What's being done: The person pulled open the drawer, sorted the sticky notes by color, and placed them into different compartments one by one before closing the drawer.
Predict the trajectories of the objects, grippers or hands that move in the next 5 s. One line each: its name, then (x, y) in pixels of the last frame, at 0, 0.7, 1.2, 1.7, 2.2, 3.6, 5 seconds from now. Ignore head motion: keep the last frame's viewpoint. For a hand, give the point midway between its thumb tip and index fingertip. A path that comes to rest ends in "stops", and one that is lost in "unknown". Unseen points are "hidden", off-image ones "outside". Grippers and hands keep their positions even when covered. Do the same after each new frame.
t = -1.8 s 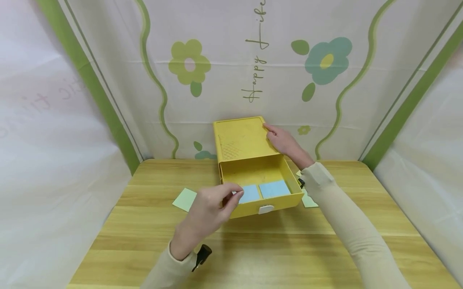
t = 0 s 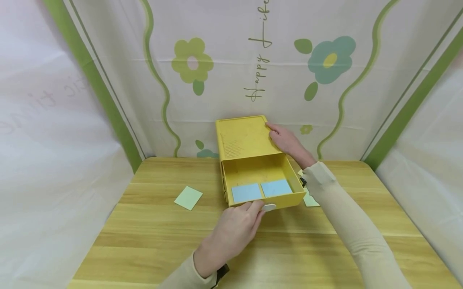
yellow drawer with white handle: (263, 185) (263, 184) (263, 184) (264, 184) (263, 183) (262, 182) (260, 176)
left hand: (265, 213) (264, 211) (264, 211) (264, 210) (263, 209) (263, 205) (259, 192)

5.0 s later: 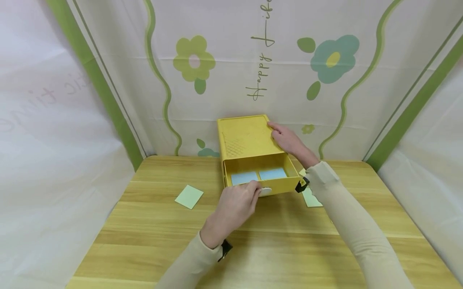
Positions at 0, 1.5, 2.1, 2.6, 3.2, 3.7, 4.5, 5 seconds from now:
yellow drawer with white handle: (261, 176) (258, 170) (256, 168) stops
left hand: (261, 192) (255, 174) (254, 169) (253, 167) (252, 166) (250, 167) (250, 177) (250, 181)

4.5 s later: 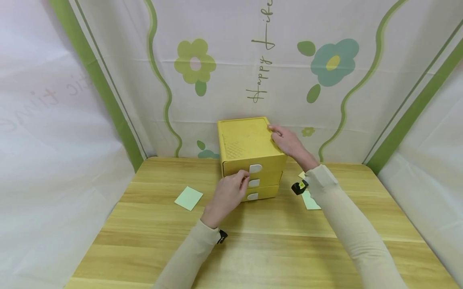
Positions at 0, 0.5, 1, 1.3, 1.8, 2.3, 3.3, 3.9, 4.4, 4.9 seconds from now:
left hand: (249, 179) (250, 183) (250, 184) (250, 183) (250, 183) (250, 184) (250, 186) (252, 190) (253, 194) (253, 198)

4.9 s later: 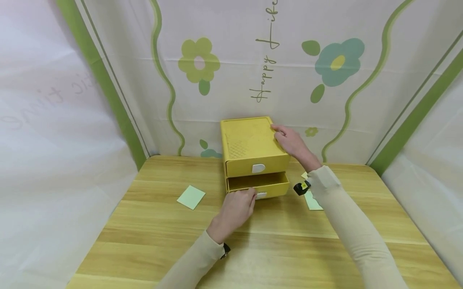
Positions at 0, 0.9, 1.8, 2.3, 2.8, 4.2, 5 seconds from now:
yellow drawer with white handle: (258, 187) (259, 190) (261, 194) (261, 195) stops
left hand: (256, 198) (258, 204) (260, 214) (260, 217) (258, 222) (228, 187) (196, 183)

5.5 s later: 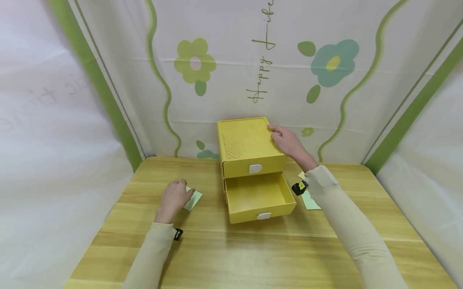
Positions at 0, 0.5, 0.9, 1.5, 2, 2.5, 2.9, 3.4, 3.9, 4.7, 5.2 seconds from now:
light green sticky note: (191, 199) (190, 198) (191, 198) (193, 199) (193, 200) (198, 198) (201, 191) (207, 186) (219, 186) (247, 192) (248, 200)
left hand: (188, 190) (185, 199) (185, 198) (185, 198) (183, 196) (191, 189) (193, 184) (196, 180) (209, 180) (239, 186) (247, 195)

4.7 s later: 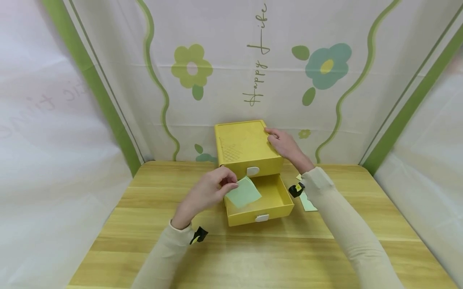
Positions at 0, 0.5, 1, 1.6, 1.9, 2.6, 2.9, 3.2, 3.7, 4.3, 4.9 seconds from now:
light green sticky note: (243, 193) (245, 201) (244, 204) (244, 204) (243, 205) stops
left hand: (236, 188) (245, 196) (246, 201) (245, 201) (241, 197) (243, 186) (235, 172) (225, 160) (209, 140) (202, 127) (210, 127)
right hand: (268, 131) (268, 131) (268, 131) (268, 131) (268, 131) (268, 131) (268, 131) (268, 131) (271, 130) (285, 147) (299, 187)

